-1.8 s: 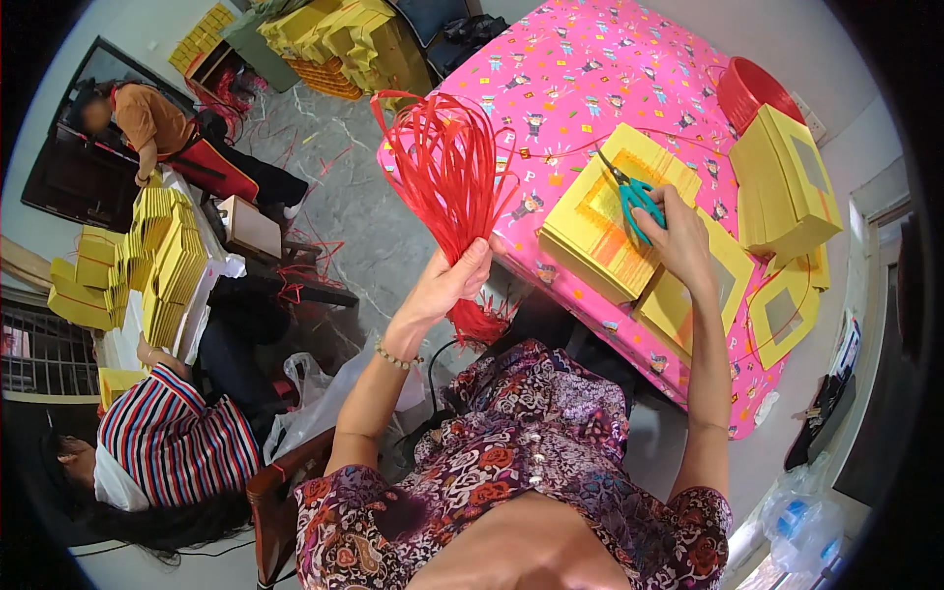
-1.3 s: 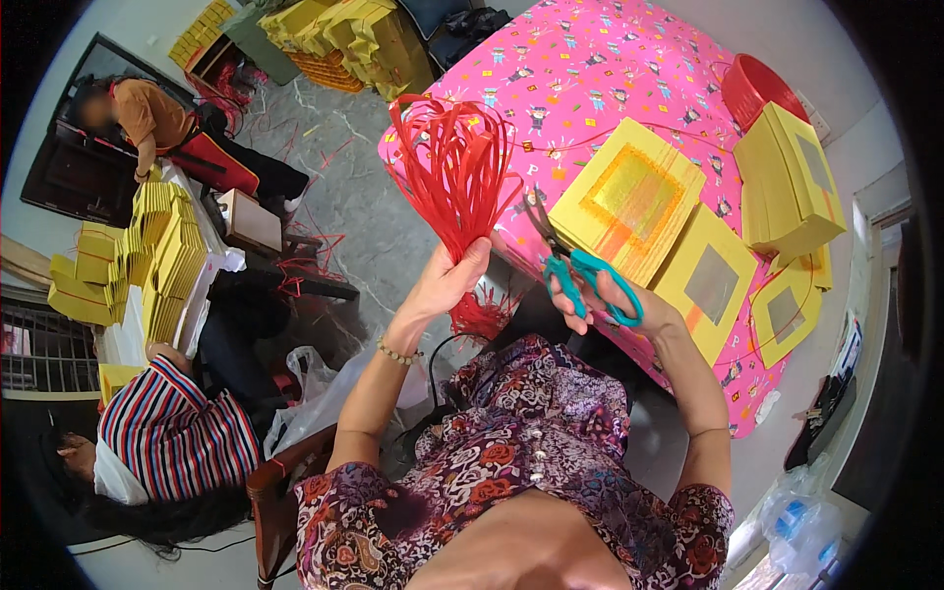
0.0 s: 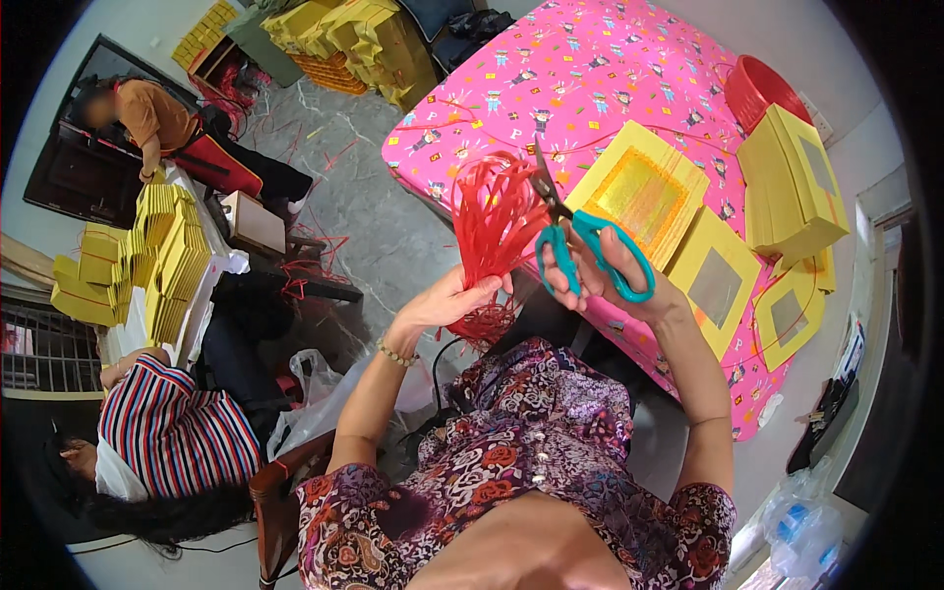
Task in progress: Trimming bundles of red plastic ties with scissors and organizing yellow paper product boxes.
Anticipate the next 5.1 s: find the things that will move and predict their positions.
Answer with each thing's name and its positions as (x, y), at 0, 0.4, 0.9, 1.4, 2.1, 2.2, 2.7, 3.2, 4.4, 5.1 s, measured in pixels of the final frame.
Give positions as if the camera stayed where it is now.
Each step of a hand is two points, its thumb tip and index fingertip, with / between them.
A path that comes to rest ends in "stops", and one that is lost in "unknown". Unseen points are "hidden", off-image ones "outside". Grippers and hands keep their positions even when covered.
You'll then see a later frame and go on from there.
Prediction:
bundle of red plastic ties: (487, 248) (482, 249) (471, 257) (473, 258) (461, 262) (459, 259) (465, 245) (476, 250) stops
teal-handled scissors: (572, 229) (571, 226) (577, 239) (573, 222) (562, 224) (562, 226) (552, 260) (549, 229) (580, 225) (546, 249)
left hand: (499, 279)/(506, 290) (497, 279)/(504, 290) (484, 279)/(494, 289) (489, 285)/(496, 295) (467, 292)/(478, 311) (468, 286)/(479, 306) (480, 263)/(493, 282) (489, 270)/(500, 288) (486, 274)/(495, 293) unknown
right hand: (610, 229)/(547, 260) (612, 226)/(560, 262) (618, 220)/(562, 273) (606, 207)/(566, 256) (593, 210)/(551, 259) (599, 209)/(555, 255) (581, 263)/(534, 289) (576, 228)/(535, 260) (616, 221)/(560, 263) (559, 245)/(540, 278)

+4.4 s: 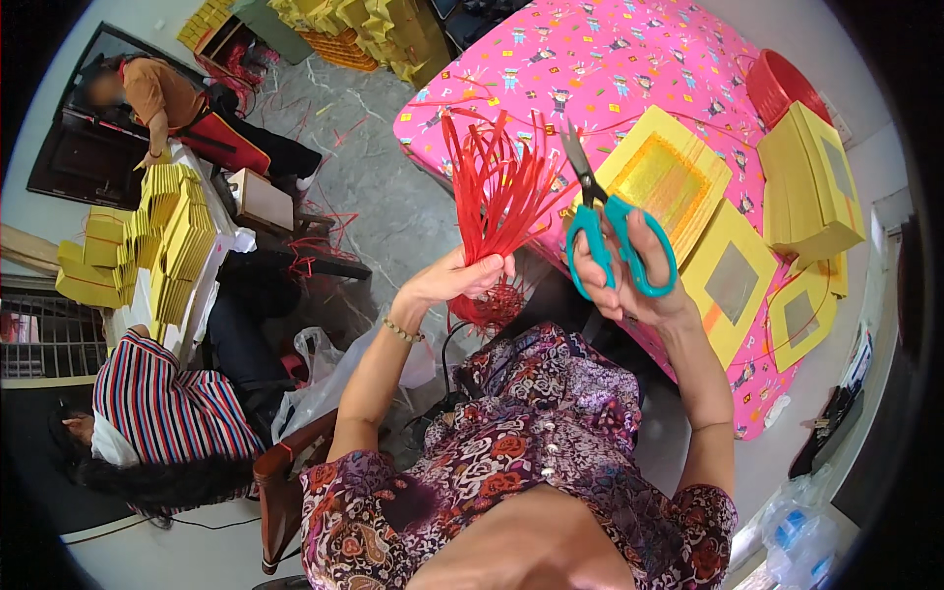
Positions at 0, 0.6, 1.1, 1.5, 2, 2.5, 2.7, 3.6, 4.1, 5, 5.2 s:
bundle of red plastic ties: (488, 236) (490, 238) (492, 239) (496, 240) (510, 240) (511, 242) (514, 245) (517, 254) (507, 240) (520, 243) (519, 240)
teal-handled scissors: (603, 212) (566, 235) (566, 237) (568, 230) (580, 207) (586, 208) (589, 206) (603, 224) (634, 214) (583, 237) (589, 226)
right hand: (642, 210)/(581, 251) (581, 231)/(558, 265) (566, 251)/(566, 265) (595, 231)/(555, 260) (609, 201)/(566, 240) (617, 205)/(579, 244) (627, 194)/(578, 236) (637, 216)/(592, 259) (689, 209)/(612, 248) (623, 230)/(569, 267) (625, 217)/(579, 258)

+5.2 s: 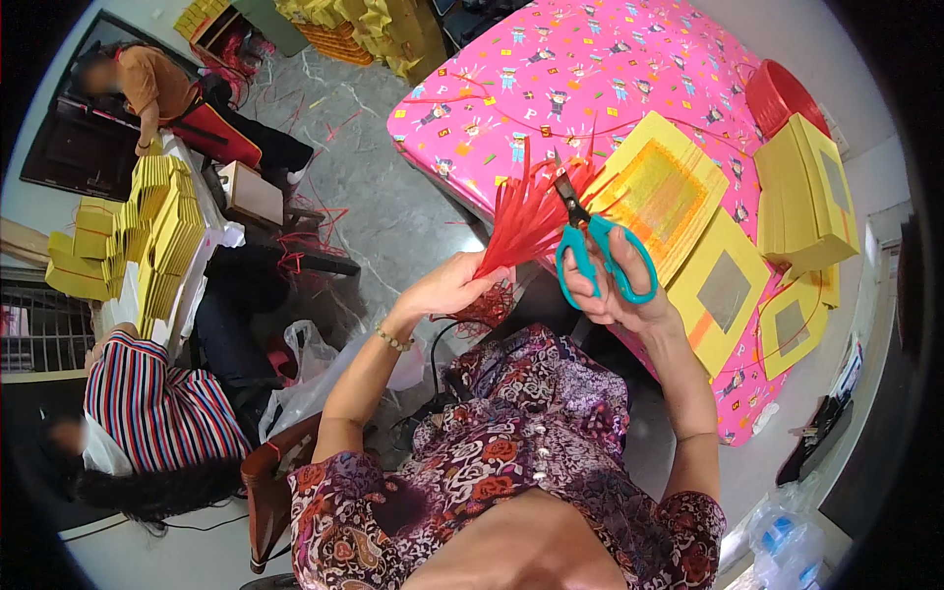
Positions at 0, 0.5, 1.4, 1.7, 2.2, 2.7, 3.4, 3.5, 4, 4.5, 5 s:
bundle of red plastic ties: (513, 242) (498, 227) (514, 224) (515, 226) (514, 222) (516, 223) (513, 224) (514, 225) (517, 228) (515, 226) (522, 232)
teal-handled scissors: (587, 232) (627, 231) (559, 248) (563, 245) (572, 260) (567, 257) (590, 248) (582, 259) (564, 254) (579, 248) (552, 261)
left hand: (507, 274)/(509, 280) (499, 256)/(503, 253) (493, 254)/(491, 226) (494, 254)/(492, 226) (494, 251)/(492, 228) (495, 250)/(494, 223) (491, 249)/(493, 223) (490, 250)/(493, 226) (493, 254)/(493, 231) (492, 249)/(492, 227) (495, 252)/(500, 229)
right hand: (624, 224)/(575, 263) (671, 231)/(602, 265) (556, 255)/(552, 271) (555, 258)/(558, 264) (572, 272)/(575, 281) (571, 265)/(555, 276) (594, 254)/(574, 270) (603, 266)/(563, 285) (576, 251)/(541, 282) (594, 250)/(558, 277) (570, 252)/(529, 289)

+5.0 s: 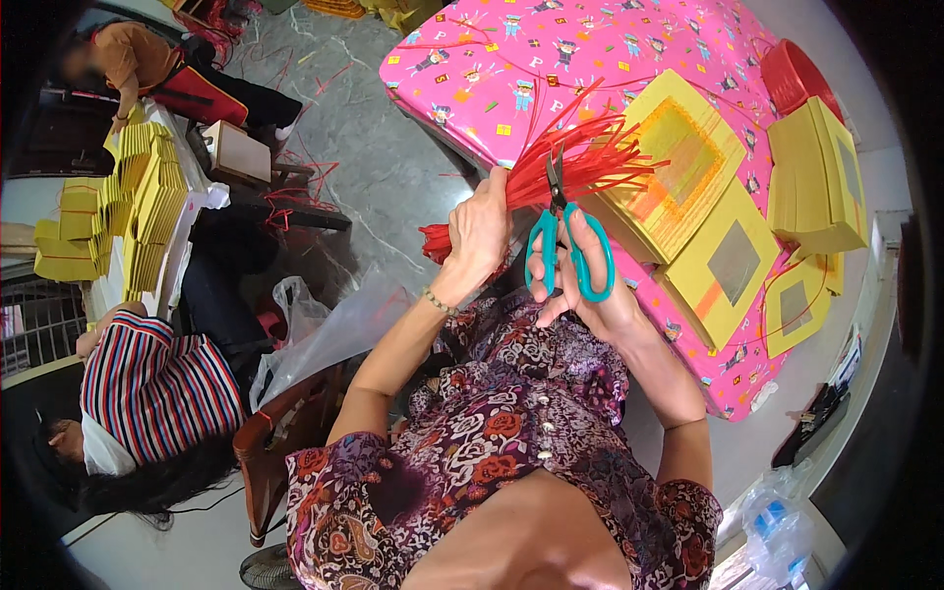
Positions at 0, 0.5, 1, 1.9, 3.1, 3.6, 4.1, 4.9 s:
bundle of red plastic ties: (525, 186) (529, 185) (533, 187) (481, 160) (291, 188) (352, 189) (394, 117) outside
teal-handled scissors: (561, 218) (555, 215) (545, 217) (577, 230) hidden (686, 161) stops
left hand: (495, 205)/(501, 181) (503, 205)/(503, 182) (513, 210)/(509, 183) (497, 176)/(504, 190) unknown
right hand: (582, 209)/(535, 247) (550, 219)/(538, 234) (524, 231)/(549, 231) (549, 249)/(572, 237) (579, 129)/(599, 62) (274, 163)/(290, 162) outside outside

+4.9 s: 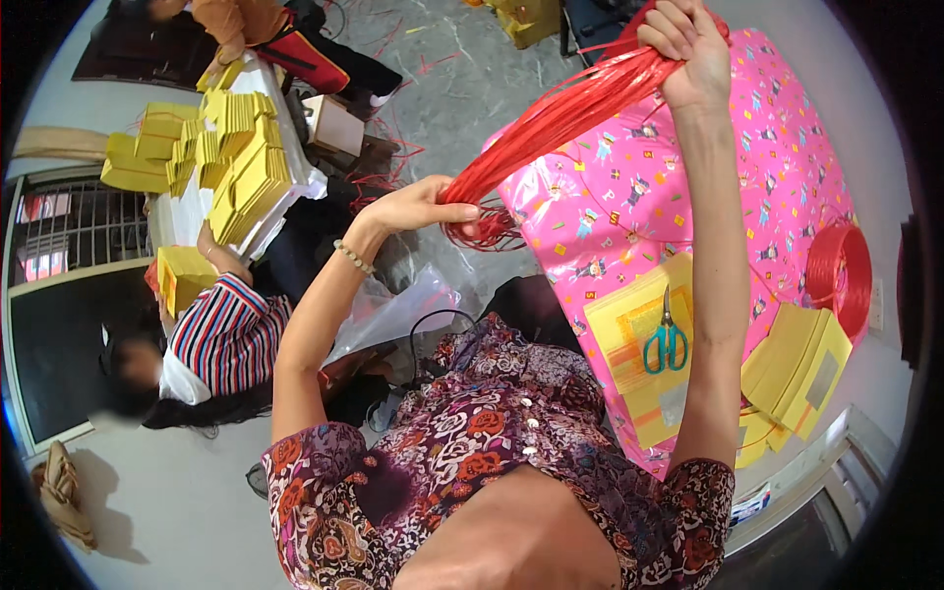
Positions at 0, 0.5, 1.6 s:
bundle of red plastic ties: (568, 111) (431, 113) (405, 110)
left hand: (480, 215)/(474, 217) (363, 163)/(372, 188) (409, 125)/(406, 137)
right hand: outside/(691, 13) outside/(572, 13) (382, 93)/(379, 99)

